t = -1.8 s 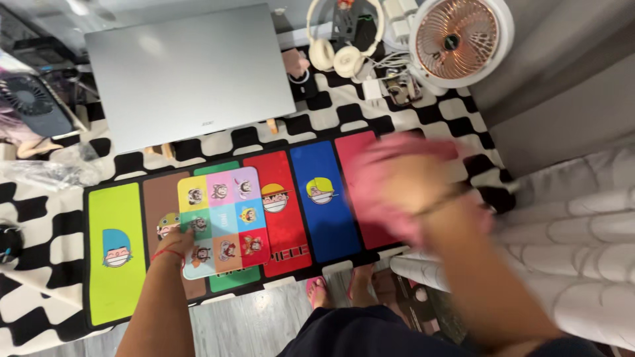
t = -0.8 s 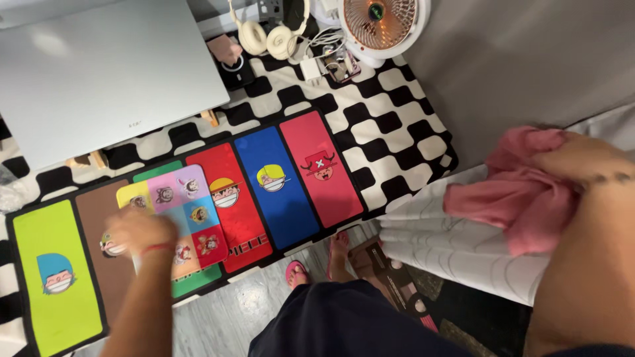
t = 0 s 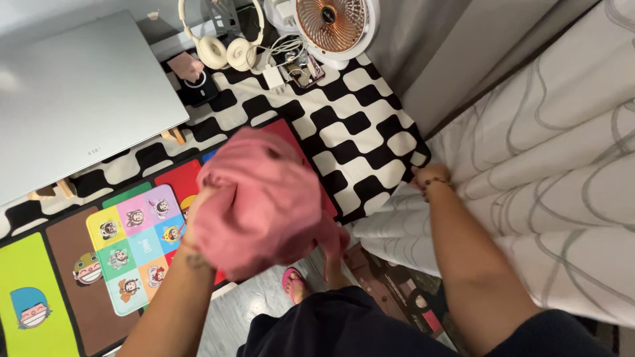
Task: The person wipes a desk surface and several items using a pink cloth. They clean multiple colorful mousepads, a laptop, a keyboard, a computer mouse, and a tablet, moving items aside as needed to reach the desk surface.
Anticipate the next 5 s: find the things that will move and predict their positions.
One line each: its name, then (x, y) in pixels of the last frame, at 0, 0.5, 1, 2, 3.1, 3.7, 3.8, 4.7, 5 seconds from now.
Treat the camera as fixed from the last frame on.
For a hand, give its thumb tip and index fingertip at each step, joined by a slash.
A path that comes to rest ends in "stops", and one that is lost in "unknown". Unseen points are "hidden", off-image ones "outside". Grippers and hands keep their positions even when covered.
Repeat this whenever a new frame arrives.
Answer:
pink cloth: (263, 203) (232, 191) (279, 174) (257, 178) (323, 180) (252, 187) stops
left hand: (246, 187)/(251, 182) (244, 145)/(270, 130) (223, 219)/(186, 174) (222, 224)/(187, 171) (219, 223)/(184, 171) (220, 226)/(186, 172) (220, 226)/(186, 172) stops
right hand: (414, 165)/(419, 176) (351, 163)/(355, 133) (287, 124)/(303, 109) (253, 131)/(271, 104) (343, 146)/(367, 127) (237, 127)/(235, 112) (239, 129)/(236, 115) (252, 126)/(247, 120) (233, 124)/(231, 122)

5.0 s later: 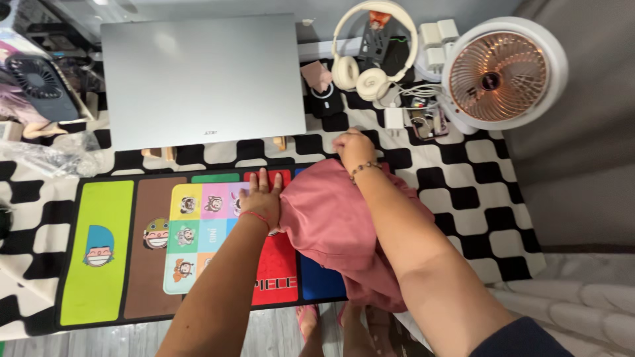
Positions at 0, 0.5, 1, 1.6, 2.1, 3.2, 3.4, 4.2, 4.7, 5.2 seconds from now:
pink cloth: (342, 226) (342, 226) (342, 226) (357, 233) (350, 226) (360, 205) (340, 201) (377, 232) (237, 217) (237, 202)
small pastel cartoon-grid mousepad: (210, 236) (210, 236) (210, 236) (210, 236) (210, 236) (210, 236) (210, 236) (212, 235) (181, 260) (167, 264)
left hand: (285, 234)/(279, 173) (285, 234)/(279, 174) (286, 223)/(282, 172) (328, 177)/(324, 169) (321, 193)/(319, 163) (262, 187)/(251, 156) (268, 207)/(254, 161) (232, 221)/(231, 177) (157, 221)/(161, 198) (150, 220)/(154, 203)
right hand: (335, 146)/(334, 143) (385, 150)/(384, 151) (483, 301)/(486, 311) (391, 177)/(388, 169) (355, 130)/(359, 129) (333, 172)/(342, 156) (313, 157)/(330, 129) (373, 206)/(384, 195) (194, 171)/(198, 153) (206, 161)/(209, 148)

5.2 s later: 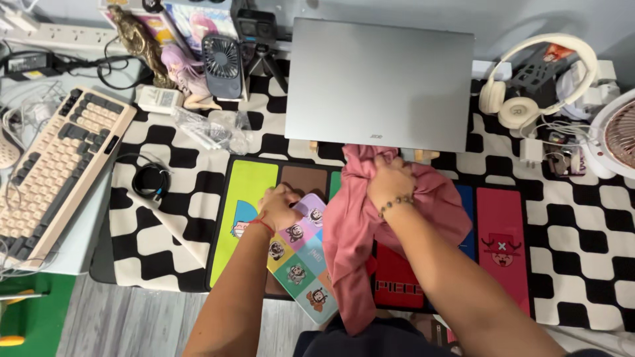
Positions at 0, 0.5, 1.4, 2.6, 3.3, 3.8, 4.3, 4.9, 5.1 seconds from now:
pink cloth: (382, 216) (352, 218) (432, 248) outside outside outside outside outside (631, 305)
small pastel cartoon-grid mousepad: (306, 260) (302, 271) (347, 232) (542, 244) (517, 238) (526, 246) (494, 244) (516, 234) (516, 234)
left hand: (301, 216)/(302, 200) (298, 211)/(296, 204) (351, 192)/(352, 193) (569, 201)/(578, 186) (479, 242)/(469, 226) (504, 208)/(512, 192) (444, 229)/(427, 224) (493, 262)/(488, 209) (505, 270)/(499, 209)
right hand: (370, 174)/(372, 161) (348, 190)/(346, 171) (431, 271)/(434, 224) outside (551, 241)/(561, 225) (554, 247)/(542, 240) (541, 254)/(542, 242) (607, 290)/outside outside

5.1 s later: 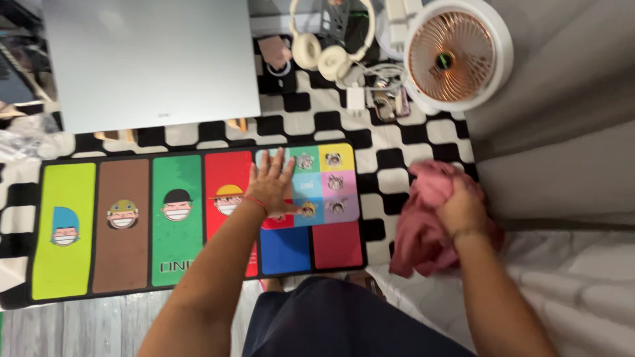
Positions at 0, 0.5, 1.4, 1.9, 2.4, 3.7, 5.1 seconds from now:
pink cloth: (437, 218) (372, 186) (470, 213) (266, 232) (144, 222) (75, 193) (207, 162)
left hand: (301, 212)/(292, 154) (296, 224)/(292, 155) (430, 282)/(438, 209) (228, 256)/(224, 233) (98, 272)/(44, 241) outside (74, 198)/(73, 179)
right hand: (434, 199)/(446, 174) (340, 160)/(333, 140) (510, 206)/(514, 180) (274, 246)/(258, 182) (109, 210)/(97, 145) outside (157, 166)/(168, 136)

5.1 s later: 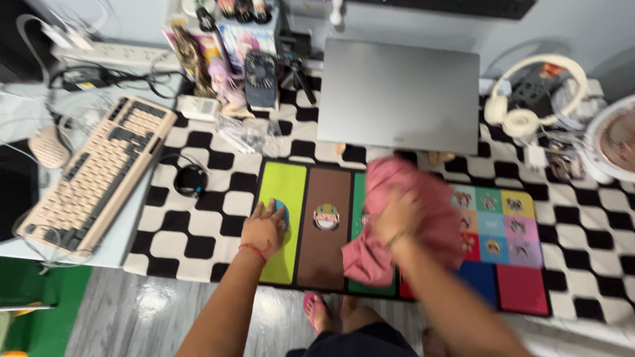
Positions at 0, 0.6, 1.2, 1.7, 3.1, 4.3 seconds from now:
pink cloth: (405, 220) (321, 238) (323, 236) (322, 230) (293, 174) (254, 163)
clear plastic wrapper: (248, 134) (258, 133) (300, 126) hidden (341, 133) (341, 133)
coiled black cable: (190, 179) (190, 179) (190, 179) (190, 179) (190, 179) (101, 151)
small black adapter: hidden hidden (246, 108) (246, 108) (179, 124) (36, 124)
left hand: (282, 224)/(282, 208) (272, 137)/(223, 145) (297, 138)/(297, 136) (288, 149)/(284, 134) (200, 149)/(191, 148) (73, 154)/(78, 150)
right hand: (373, 215)/(388, 192) (350, 252)/(340, 233) (336, 260)/(323, 223) (301, 254)/(291, 236) (282, 153)/(288, 138) (227, 154)/(227, 145)

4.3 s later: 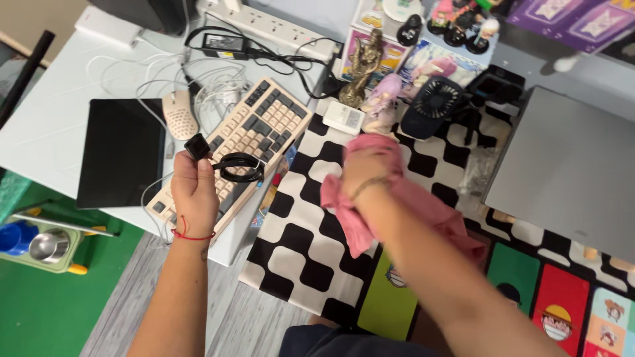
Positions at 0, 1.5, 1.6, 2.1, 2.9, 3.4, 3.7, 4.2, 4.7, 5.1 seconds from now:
pink cloth: (382, 198) (388, 207) (387, 210) (252, 350) (256, 328) (531, 328) (523, 322) (391, 327) (549, 347) (556, 341)
coiled black cable: (239, 168) (238, 183) (259, 185) (265, 179) (271, 188) (307, 164) (377, 186) (379, 173) (383, 182) (411, 179)
small black adapter: (197, 147) (203, 163) (211, 164) (212, 149) (243, 164) (288, 135) (388, 167) (438, 179) (485, 189) (520, 197)
left hand: (205, 159)/(208, 153) (210, 161)/(210, 156) (215, 164)/(216, 160) (214, 143)/(213, 143) (239, 156)/(236, 159) (277, 129)/(272, 132) (361, 161)/(352, 153) (368, 166)/(361, 161) (388, 207)/(391, 184) (470, 201)/(464, 180)
right hand: (354, 179)/(353, 164) (393, 211)/(418, 172) (376, 224)/(396, 186) (260, 337)/(248, 302) (250, 338)/(244, 289) (563, 314)/(554, 287) (501, 304)/(516, 290) (405, 319)/(416, 264) (499, 333)/(562, 298) (576, 311)/(607, 309)

